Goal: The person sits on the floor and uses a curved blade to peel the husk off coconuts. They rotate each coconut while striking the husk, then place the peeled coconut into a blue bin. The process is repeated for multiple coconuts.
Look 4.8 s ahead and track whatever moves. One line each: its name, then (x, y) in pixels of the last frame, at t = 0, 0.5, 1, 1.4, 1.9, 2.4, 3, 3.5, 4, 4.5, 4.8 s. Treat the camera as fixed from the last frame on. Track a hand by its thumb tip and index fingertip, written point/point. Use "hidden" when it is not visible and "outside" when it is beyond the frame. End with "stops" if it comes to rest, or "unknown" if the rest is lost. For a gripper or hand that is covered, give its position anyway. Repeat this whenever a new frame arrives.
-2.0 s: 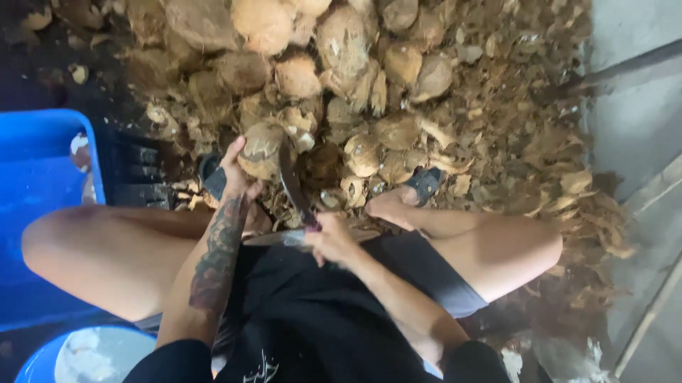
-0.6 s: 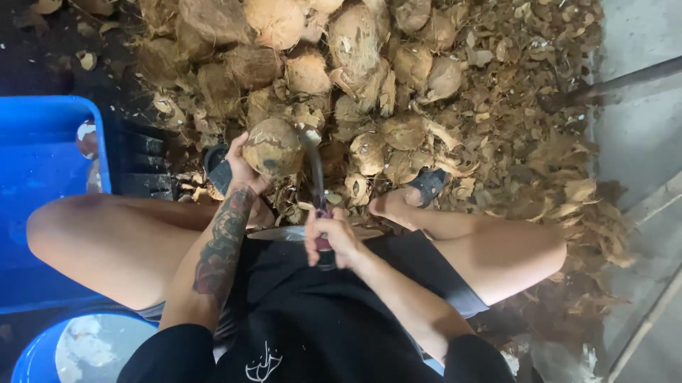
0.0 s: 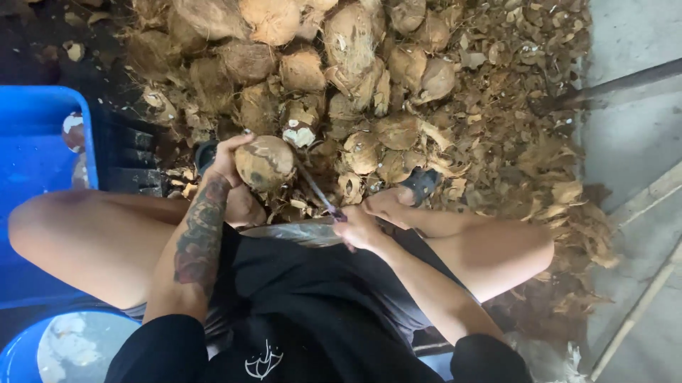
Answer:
curved blade with purple handle: (324, 200) (313, 191) (381, 183) (328, 186) (328, 203) (306, 192) (326, 206) (301, 191) (345, 220) (415, 225) (325, 196)
brown coconut with white nicks: (264, 163) (258, 149) (273, 154) (265, 147) (269, 151) (272, 154) (265, 151) (263, 160) (269, 160) (274, 160) (277, 163)
left hand: (246, 140)/(266, 140) (232, 130)/(255, 129) (254, 129)/(275, 134) (228, 122)/(268, 120) (243, 123)/(272, 127) (249, 130)/(272, 133) (240, 126)/(266, 130) (247, 130)/(266, 135) (253, 130)/(273, 140) (264, 134)/(278, 143) (262, 140)/(276, 131)
right hand: (334, 232)/(340, 240) (310, 230)/(316, 231) (347, 219)/(339, 214) (327, 231)/(329, 235) (319, 227)/(321, 238) (314, 231)/(318, 237) (320, 230)/(325, 236) (327, 229)/(328, 224) (330, 225)/(336, 228) (323, 232)/(327, 236) (324, 232)/(327, 238)

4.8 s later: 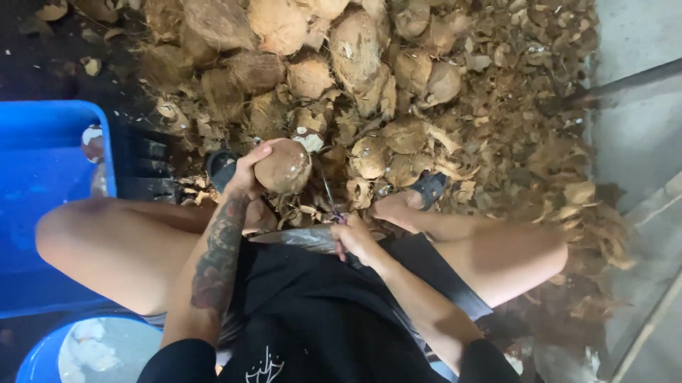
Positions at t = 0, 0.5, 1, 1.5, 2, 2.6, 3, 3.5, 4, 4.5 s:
curved blade with purple handle: (330, 198) (313, 191) (388, 168) (340, 174) (331, 202) (317, 198) (391, 257) (391, 209) (336, 179) (323, 195)
brown coconut with white nicks: (282, 166) (280, 161) (276, 154) (263, 142) (270, 150) (276, 154) (268, 163) (272, 171) (269, 153) (276, 163)
left hand: (268, 143)/(281, 135) (274, 143)/(279, 140) (253, 146)/(272, 135) (232, 139)/(256, 126) (248, 136)/(261, 118) (262, 135)/(271, 132) (249, 140)/(269, 145) (256, 143)/(270, 146) (247, 137)/(271, 133) (266, 153)/(277, 137)
right hand: (330, 234)/(333, 239) (326, 230)/(332, 234) (341, 259)/(339, 255) (334, 229)/(336, 236) (323, 231)/(323, 236) (320, 235)/(322, 240) (327, 236)/(330, 236) (333, 239)/(337, 231) (335, 235)/(336, 236) (321, 236)/(326, 245)

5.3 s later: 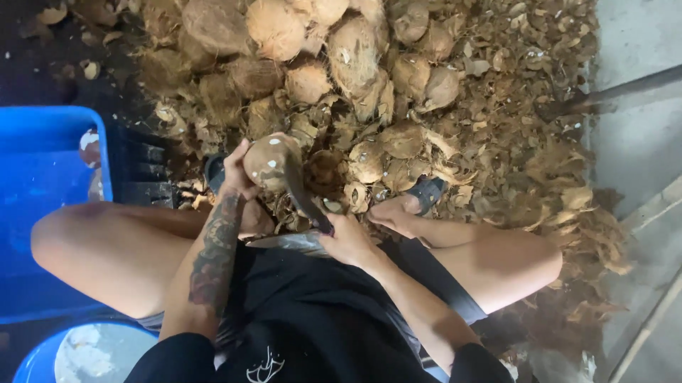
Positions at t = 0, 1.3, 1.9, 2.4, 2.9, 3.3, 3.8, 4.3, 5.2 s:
curved blade with purple handle: (302, 197) (370, 274) (302, 201) (385, 297) (374, 232) (322, 207) (327, 220) (384, 249) (324, 204)
brown coconut with white nicks: (272, 162) (264, 176) (271, 175) (277, 164) (277, 162) (276, 170) (263, 161) (267, 165) (268, 158)
left hand: (250, 140)/(271, 139) (252, 148)/(271, 156) (264, 149)/(278, 157) (262, 144)/(277, 148) (258, 141)/(277, 147) (251, 146)/(285, 140) (239, 142)/(261, 134) (251, 149)/(266, 147) (240, 139)/(267, 131)
right hand: (319, 235)/(322, 237) (328, 242)/(328, 239) (333, 241)/(331, 230) (321, 242)/(325, 249) (329, 236)/(334, 246) (325, 245)/(328, 253) (321, 238)/(323, 243) (321, 240)/(323, 236) (317, 221)/(319, 224)

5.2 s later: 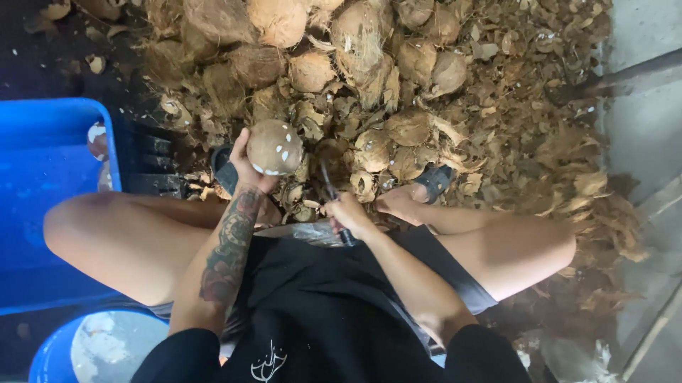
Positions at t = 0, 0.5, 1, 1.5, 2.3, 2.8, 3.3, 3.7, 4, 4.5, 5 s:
curved blade with purple handle: (331, 194) (383, 105) (392, 106) (381, 116) stops
brown coconut with white nicks: (274, 148) (289, 172) (290, 168) (181, 83) (96, 254) (160, 239) (160, 239) (160, 239) (160, 239) (160, 239) hidden
blue rectangular bin: (50, 194) (50, 194) (50, 194) (50, 194) (50, 194) (64, 212) (57, 211) (61, 230) (65, 229) (57, 200) (57, 200)
left hand: (245, 128)/(273, 120) (286, 147)/(294, 152) (288, 140)/(293, 150) (117, 56)/(161, 59) outside/(87, 229) (87, 222)/(125, 237) (100, 214)/(133, 230) (140, 220)/(153, 226) (145, 210)/(167, 225) (26, 155)/(35, 155) (250, 52)/(256, 44)
right hand: (325, 211)/(327, 214) (368, 137)/(373, 136) (369, 139)/(380, 130) (170, 107)/(165, 42) (125, 258)/(83, 238) (124, 200)/(131, 192) (148, 221)/(151, 209) (178, 189)/(174, 191) (173, 189)/(168, 198) (16, 84)/outside (390, 65)/(377, 50)

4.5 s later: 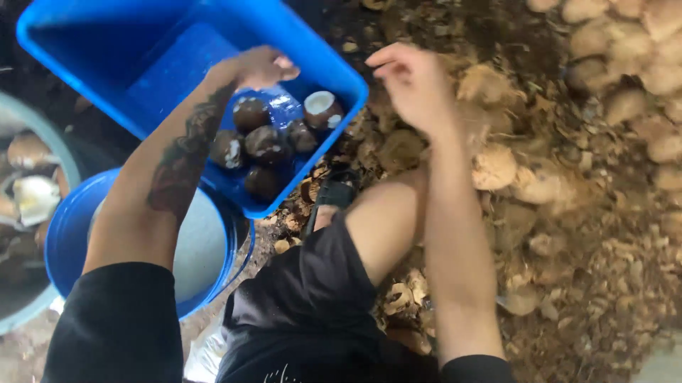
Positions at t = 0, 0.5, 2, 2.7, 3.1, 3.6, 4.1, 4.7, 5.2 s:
curved blade with purple handle: (472, 285) (472, 285) outside outside (591, 358) outside (533, 357) (532, 356) (457, 312)
pale fibrous coconut: (464, 318) (464, 318) (450, 309) (491, 333) (446, 285) (474, 273) (455, 261) (466, 256) (470, 259)
left hand: (300, 74)/(294, 71) (483, 188)/(479, 179) (425, 308)/(437, 266) (448, 311)/(447, 282) (397, 217)/(396, 233) (429, 210)/(432, 215) (425, 208)/(422, 209) (430, 197)/(421, 199) (431, 198)/(426, 205)
right hand: (388, 75)/(369, 68) (522, 274)/(525, 257) outside outside (525, 362)/(533, 354) outside (445, 361)/(443, 368) (446, 358)/(437, 364) (413, 336)/(410, 344)

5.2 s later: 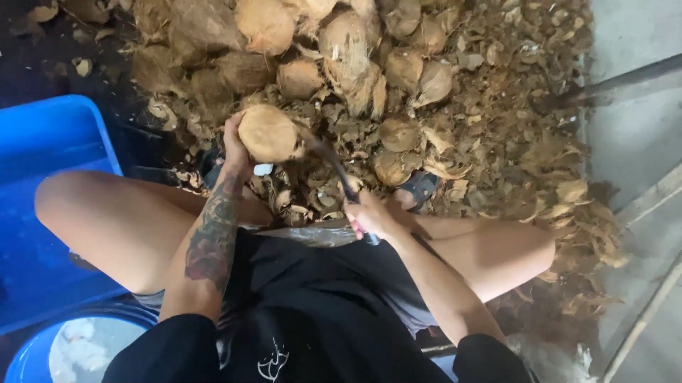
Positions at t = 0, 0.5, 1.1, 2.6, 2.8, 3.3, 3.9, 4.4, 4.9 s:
curved blade with purple handle: (336, 170) (347, 179) (355, 141) hidden hidden hidden hidden (351, 142) (351, 142)
pale fibrous coconut: (269, 133) (257, 132) (291, 168) (304, 173) (314, 165) (329, 159) (329, 167) (300, 142) (290, 163)
tuft of coconut husk fiber: hidden hidden hidden (309, 134) (332, 112) (375, 82) (423, 118) (433, 149) (424, 152)
left hand: (241, 112)/(260, 116) (221, 117)/(251, 108) (273, 133)/(299, 142) (313, 164)/(340, 130) (315, 151)/(321, 120) (338, 160)/(342, 131) (322, 145)/(331, 141) (293, 134)/(319, 134) (307, 140)/(317, 140)
right hand: (343, 216)/(347, 224) (346, 205)/(350, 215) (355, 184)/(366, 170) (369, 36)/(350, 104) (407, 36)/(379, 86) (380, 76)/(357, 90) (437, 93)/(439, 100) (423, 152)/(433, 141) (263, 164)/(267, 144)

